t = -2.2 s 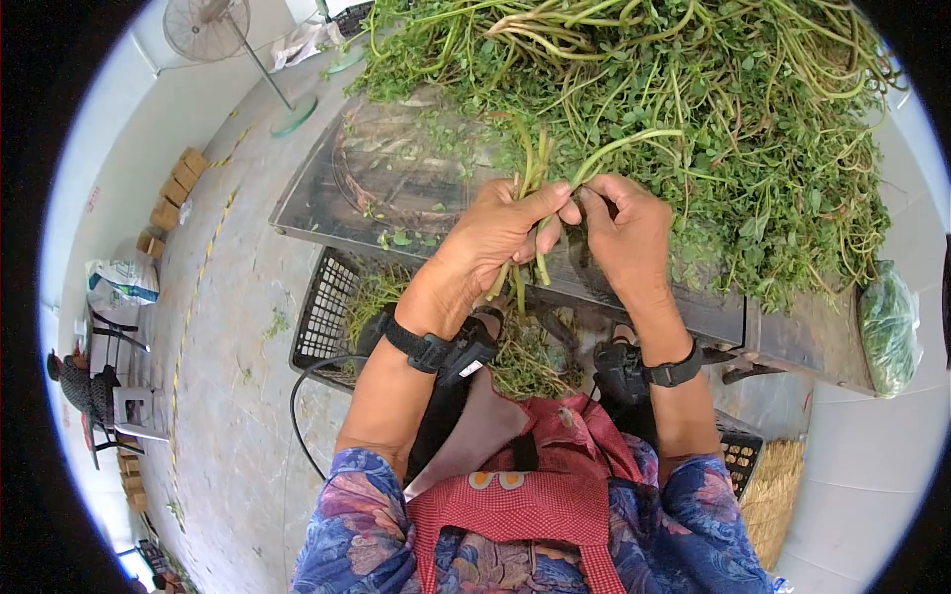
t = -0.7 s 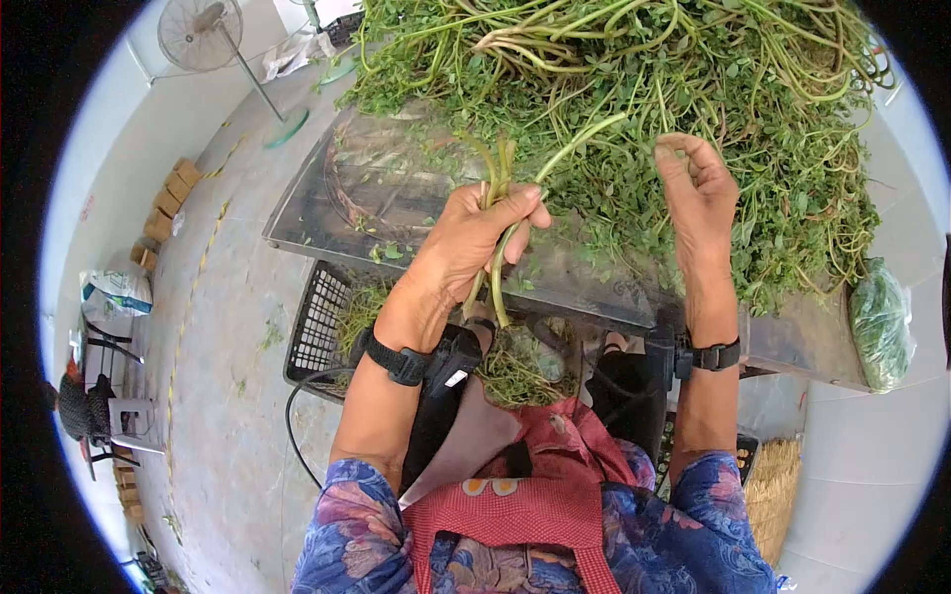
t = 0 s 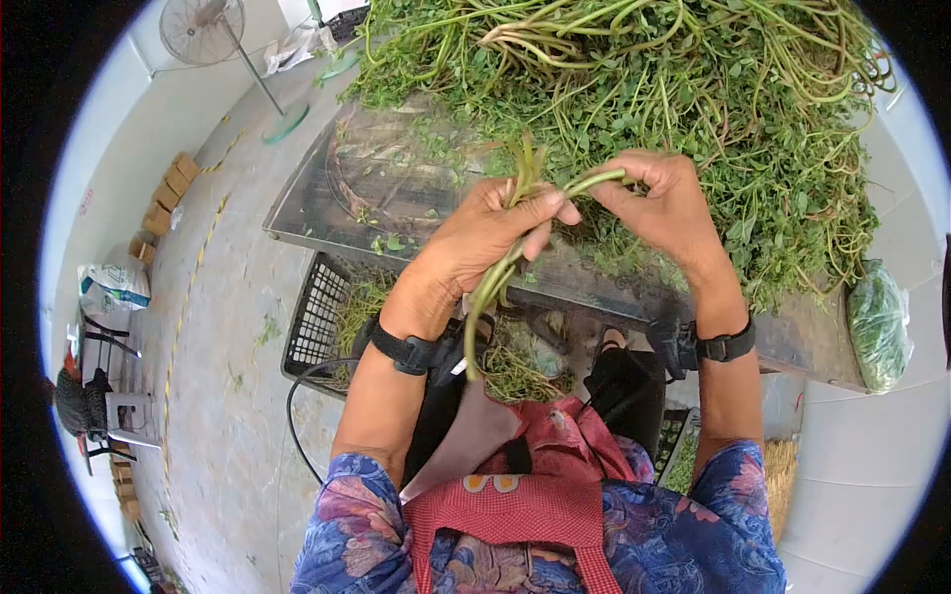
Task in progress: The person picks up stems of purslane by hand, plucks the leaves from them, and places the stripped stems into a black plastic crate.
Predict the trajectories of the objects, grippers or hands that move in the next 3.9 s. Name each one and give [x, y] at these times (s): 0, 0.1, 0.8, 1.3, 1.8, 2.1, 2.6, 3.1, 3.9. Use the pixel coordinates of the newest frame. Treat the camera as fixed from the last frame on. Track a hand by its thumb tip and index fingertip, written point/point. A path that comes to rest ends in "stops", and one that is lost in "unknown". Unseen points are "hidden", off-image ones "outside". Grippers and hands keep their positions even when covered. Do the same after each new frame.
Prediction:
bunch of stripped purslane stems: [513, 227] [503, 231] [479, 222] [456, 214] [467, 215] [454, 211] [449, 213] [458, 211] [467, 209]
short purslane sprig: hidden hidden hidden hidden hidden [571, 124] [582, 140] [596, 154] [546, 134]
left hand: [560, 197]/[568, 222] [552, 191]/[562, 216] [531, 172]/[546, 202] [490, 151]/[510, 179] [485, 147]/[505, 168] [473, 140]/[470, 171] [457, 137]/[454, 177] [465, 138]/[464, 179] [499, 144]/[522, 173]
right hand: [609, 175]/[606, 170] [625, 149]/[625, 144] [591, 183]/[592, 172] [800, 131]/[785, 133] [611, 161]/[617, 156] [564, 139]/[581, 136] [568, 150]/[575, 138] [582, 158]/[595, 150] [534, 148]/[518, 131]

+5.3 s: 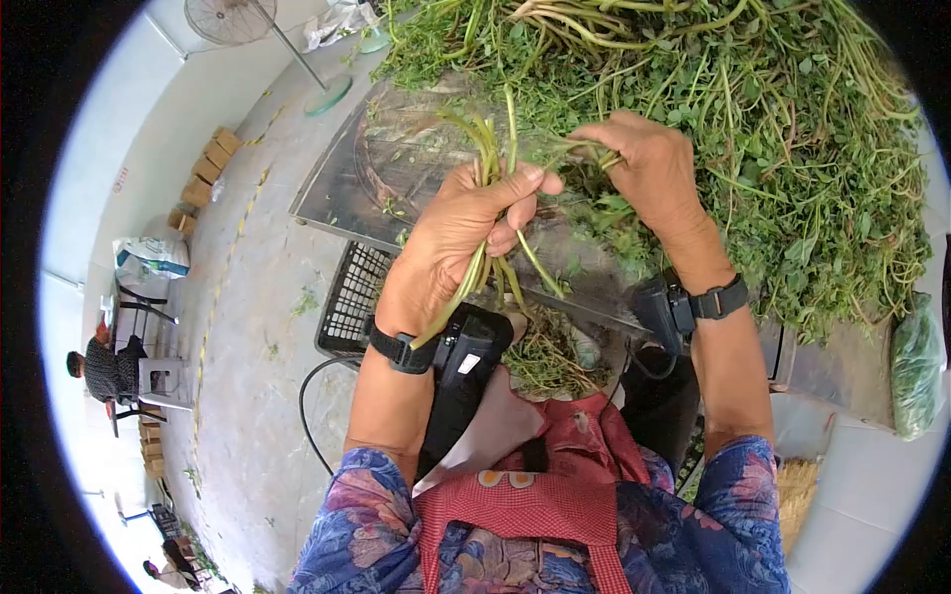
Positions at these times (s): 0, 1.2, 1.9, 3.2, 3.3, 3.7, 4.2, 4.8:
bunch of stripped purslane stems: [489, 220] [469, 207] [476, 213] [487, 215] [485, 219] [490, 224] [479, 221] [482, 220]
long branching purslane stem: hidden hidden hidden outside outside [652, 84] [539, 193] [547, 199]
left hand: [541, 170]/[554, 187] [472, 127]/[477, 182] [486, 135]/[486, 186] [507, 141]/[499, 192] [510, 145]/[496, 197] [516, 150]/[541, 183] [506, 152]/[524, 161] [520, 158]/[537, 166]
right hand: [609, 154]/[584, 138] [772, 62]/[749, 69] unknown

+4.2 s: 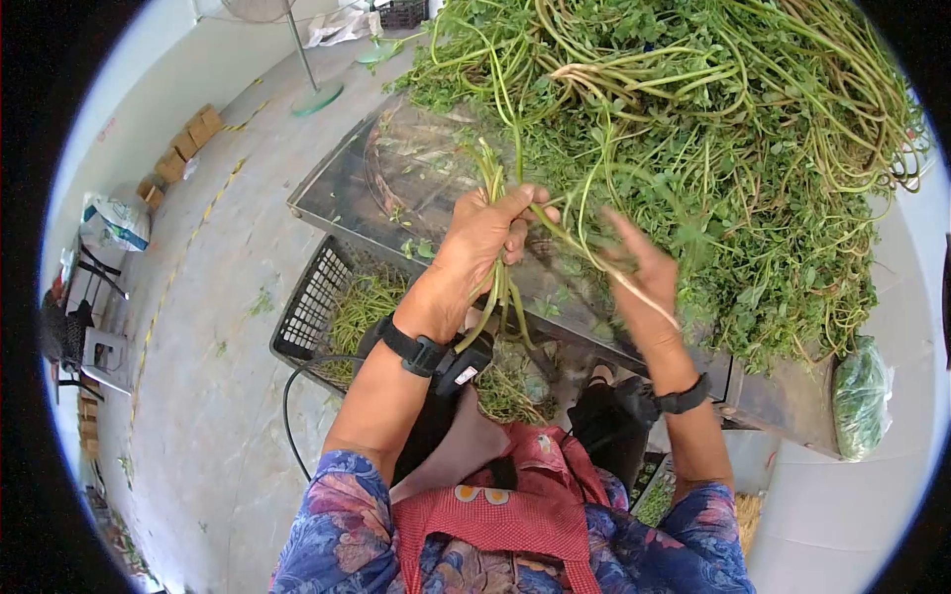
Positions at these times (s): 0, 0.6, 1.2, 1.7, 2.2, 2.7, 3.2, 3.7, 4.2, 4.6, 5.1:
bunch of stripped purslane stems: [496, 242] [501, 241] [495, 241] [506, 236] [513, 232] [523, 233] [516, 238] [510, 232] [511, 233] [522, 235] [527, 241]
long branching purslane stem: [550, 226] [557, 232] [532, 230] [530, 251] [539, 251] [542, 246] [543, 255] [537, 255] [537, 256] [538, 262] [538, 271]
handful of leafy purslane shoots: hidden hidden [670, 286] [622, 270] [588, 231] [586, 219] [589, 213] [642, 192] [597, 218] [633, 219] [607, 211]
left hand: [532, 187]/[542, 198] [545, 194]/[554, 204] [521, 191]/[527, 200] [547, 197]/[541, 214] [564, 204]/[561, 209] [565, 202]/[562, 207] [563, 190]/[561, 199] [556, 205]/[552, 205] [553, 204]/[554, 209] [567, 213]/[565, 194] [574, 225]/[575, 197]
right hand: [601, 246]/[606, 213] [598, 219]/[591, 238] [636, 262]/[617, 264] [619, 223]/[590, 242] [562, 213]/[547, 222] [558, 222]/[550, 235] [568, 212]/[558, 213] [614, 179]/[597, 176] [576, 224]/[573, 210] [617, 180]/[604, 184] [574, 207]/[558, 209]

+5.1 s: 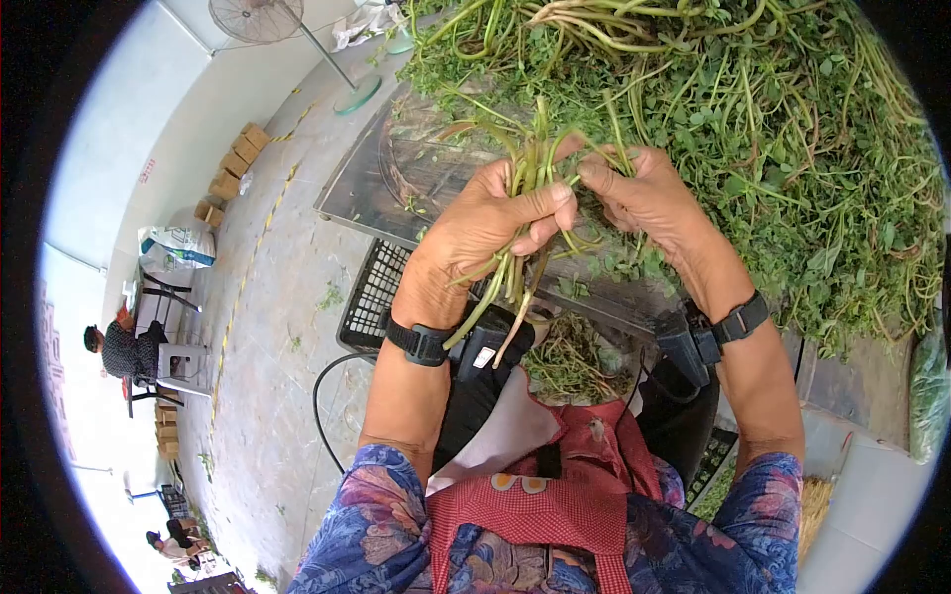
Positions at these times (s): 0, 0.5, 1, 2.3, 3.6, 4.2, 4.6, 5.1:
bunch of stripped purslane stems: [523, 217] [525, 219] [541, 234] [524, 218] [531, 218] [542, 230] [536, 225] [515, 217]
long branching purslane stem: [544, 249] [541, 258] [541, 274] [548, 270] [545, 274] [543, 281] [546, 275] [548, 273]
handful of leafy purslane shoots: [623, 166] [619, 168] [632, 155] [696, 161] [657, 141] [644, 144] [648, 173] [767, 202]
left hand: [572, 190]/[580, 155] [567, 192]/[582, 155] [594, 214]/[602, 203] [565, 177]/[583, 182] [577, 174]/[598, 175] [591, 193]/[606, 199] [582, 177]/[594, 188] [559, 162]/[576, 177]
right hand: [576, 167]/[565, 172] [578, 162]/[567, 178] [583, 161]/[580, 133] [676, 113]/[679, 157] [615, 132]/[598, 120] [604, 147]/[599, 143] [630, 176]/[638, 157] [766, 169]/[743, 158]

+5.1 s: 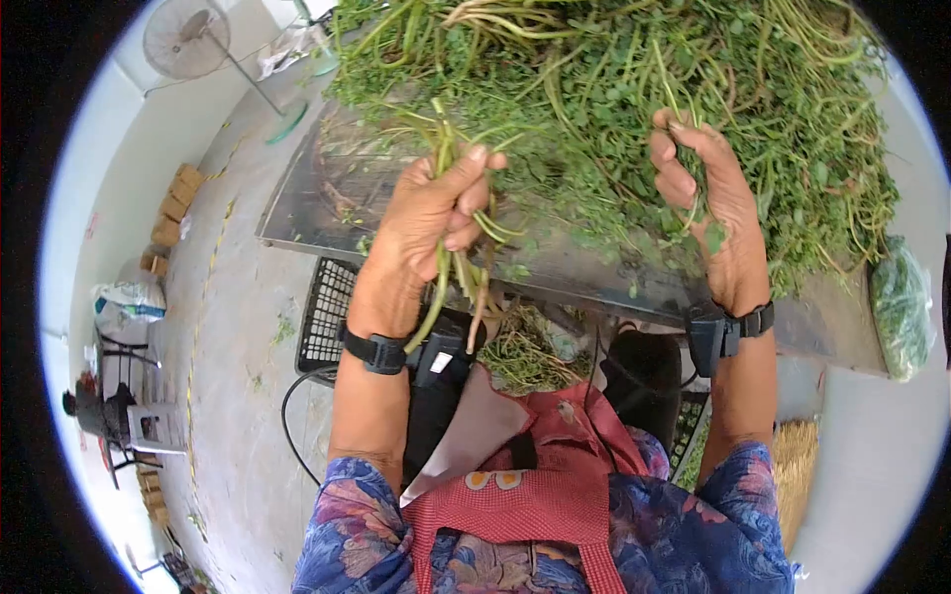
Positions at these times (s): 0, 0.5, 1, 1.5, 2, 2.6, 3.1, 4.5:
bunch of stripped purslane stems: [447, 208] [447, 214] [459, 220] [472, 224] [490, 233] [472, 226] [467, 221] [375, 205]
long branching purslane stem: [486, 255] [491, 254] [489, 262] [478, 274] [481, 283] [481, 273] [482, 269] [489, 146]
left hand: [482, 149]/[500, 162] [481, 153]/[500, 176] [519, 179]/[522, 183] [515, 172]/[535, 194] [547, 194]/[549, 219] [519, 179]/[532, 210] [512, 172]/[525, 205] [356, 130]/[371, 153]
right hand: [681, 126]/[658, 120] [827, 389]/[820, 390] [749, 266]/[743, 254] [611, 138]/[560, 125] [597, 147]/[565, 185] [683, 164]/[647, 150] [617, 223]/[601, 225] [475, 152]/[492, 161]

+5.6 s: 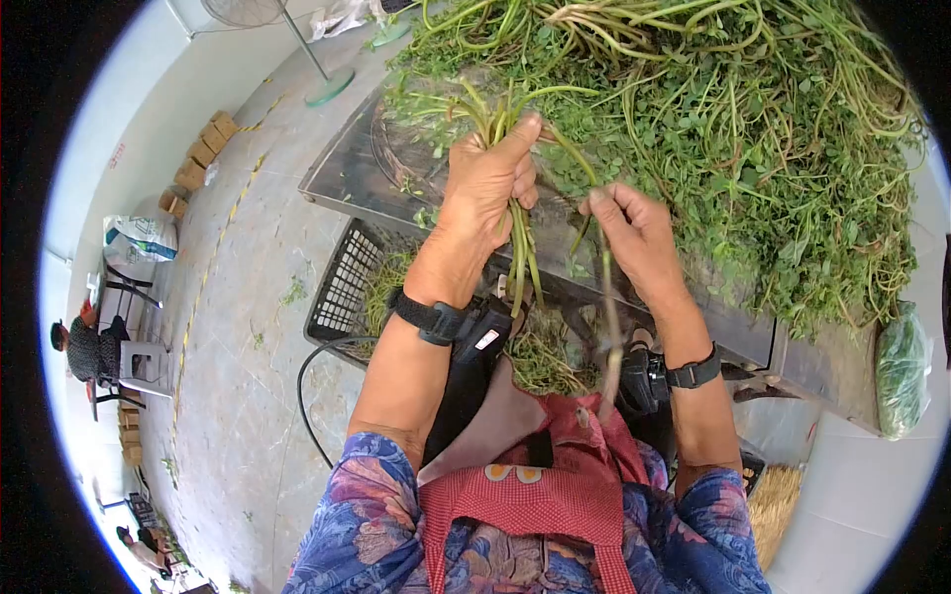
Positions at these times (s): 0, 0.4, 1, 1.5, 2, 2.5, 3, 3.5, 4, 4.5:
bunch of stripped purslane stems: [505, 181] [509, 183] [512, 192] [564, 238] [560, 235] [560, 246] [550, 238] [482, 195] [473, 190] [487, 178]
long branching purslane stem: [580, 160] [571, 165] [556, 172] [618, 222] [612, 216] [616, 233] [600, 219] [513, 147] [498, 139] [516, 129]
brown stem root end: [611, 334] [616, 331] [560, 413] stops
left hand: [534, 117]/[533, 136] [540, 123]/[542, 141] [553, 142]/[567, 164] [617, 231]/[613, 256] [600, 229]/[582, 256] [594, 235]/[565, 269] [587, 208]/[555, 248] [503, 137]/[481, 180] [492, 129]/[495, 166] [529, 133]/[543, 147]
right hand: [596, 195]/[585, 209] [586, 213]/[586, 218] [582, 292]/[578, 293] [667, 162]/[637, 174] [691, 178]/[669, 179] [663, 192]/[642, 181] [614, 178]/[592, 165] [664, 203]/[663, 222] [642, 210]/[648, 201] [605, 225]/[601, 213]

